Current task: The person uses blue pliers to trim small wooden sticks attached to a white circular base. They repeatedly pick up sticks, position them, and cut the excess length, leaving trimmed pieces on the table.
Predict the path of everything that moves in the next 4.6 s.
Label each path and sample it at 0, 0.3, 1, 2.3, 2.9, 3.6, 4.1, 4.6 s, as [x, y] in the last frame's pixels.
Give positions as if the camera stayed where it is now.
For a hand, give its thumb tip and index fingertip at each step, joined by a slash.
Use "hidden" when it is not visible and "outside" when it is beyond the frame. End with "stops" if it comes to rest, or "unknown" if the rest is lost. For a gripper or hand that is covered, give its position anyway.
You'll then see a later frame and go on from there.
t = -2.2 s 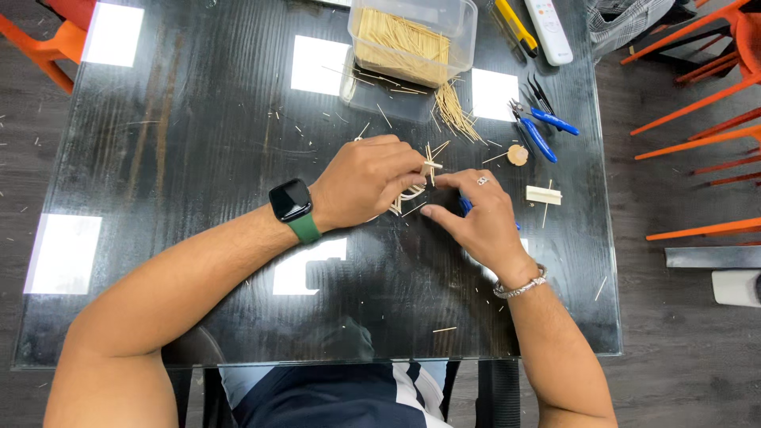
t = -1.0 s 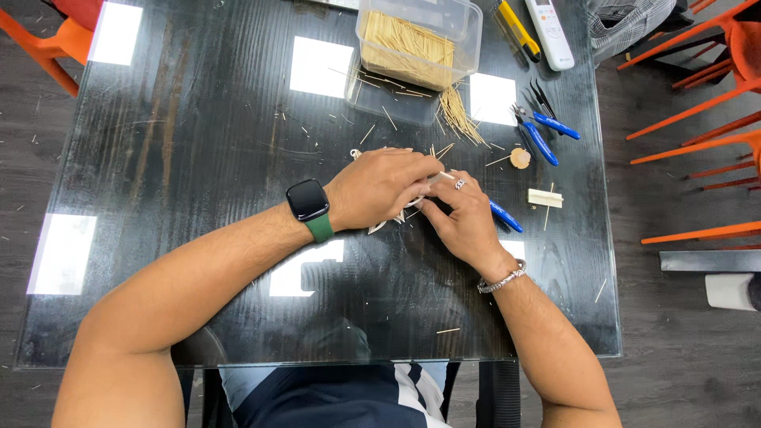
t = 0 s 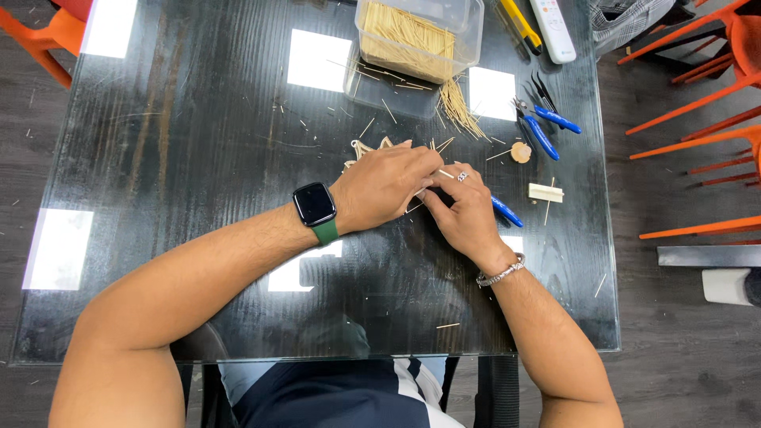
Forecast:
blue-handled cutting pliers: [486, 212] [486, 212] [486, 212] [526, 158] [475, 197] [470, 196] stops
left hand: [430, 180]/[443, 164] [431, 181]/[440, 167] [427, 177]/[434, 167] [432, 180]/[431, 175] stops
right hand: [420, 190]/[423, 187] [420, 191]/[424, 189] [489, 192]/[504, 194] [530, 161]/[500, 143] [460, 208]/[472, 185] [456, 208]/[471, 179] [453, 202]/[468, 177] [452, 199]/[465, 176]

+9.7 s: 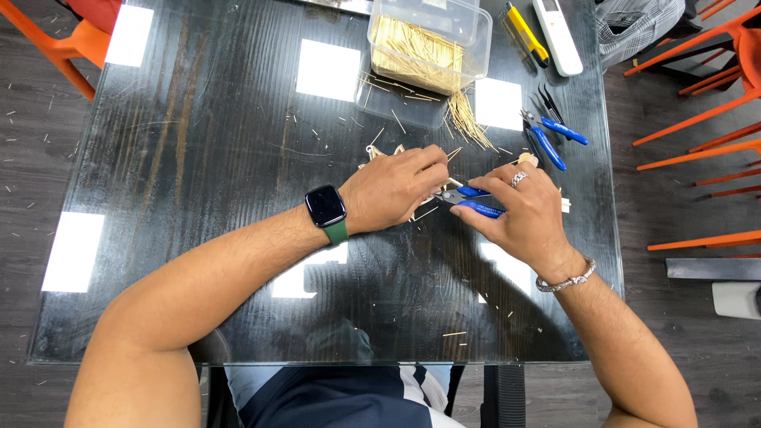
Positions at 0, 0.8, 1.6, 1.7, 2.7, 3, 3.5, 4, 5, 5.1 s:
blue-handled cutting pliers: [472, 201] [472, 201] [470, 202] [470, 201] [471, 203] [635, 137] [474, 200] stops
right hand: [457, 205]/[471, 184] [459, 203]/[475, 184] [457, 205]/[474, 188] [458, 205]/[473, 184] [456, 207]/[472, 187] [674, 116]/[621, 121] [463, 206]/[473, 183] stops

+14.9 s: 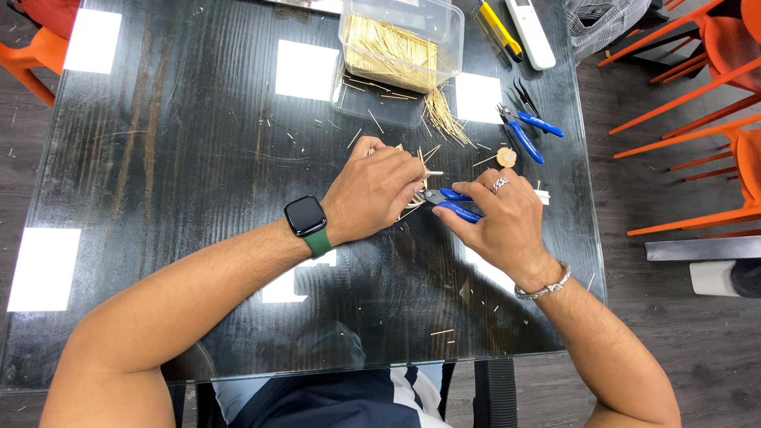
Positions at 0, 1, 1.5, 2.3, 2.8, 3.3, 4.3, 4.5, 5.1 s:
blue-handled cutting pliers: [451, 202] [450, 199] [451, 199] [453, 196] [450, 197] [454, 198] [448, 198] [447, 200] [520, 162]
small white stick: [432, 174] [432, 175] [432, 178] [433, 176] [432, 176] [427, 171] [430, 173] [430, 174] [397, 89]
left hand: [420, 183]/[421, 180] [424, 183]/[425, 177] [422, 187]/[425, 180] [422, 182]/[423, 180] [421, 183]/[422, 180] [418, 180]/[420, 176] [418, 181]/[424, 176] [419, 182]/[423, 177] [395, 111]/[401, 109]
right hand: [441, 206]/[456, 188] [439, 205]/[452, 184] [441, 205]/[455, 183] [443, 200]/[457, 182] [440, 202]/[454, 182] [443, 204]/[458, 183] [437, 203]/[451, 184] [436, 204]/[451, 186] [549, 145]/[506, 150]

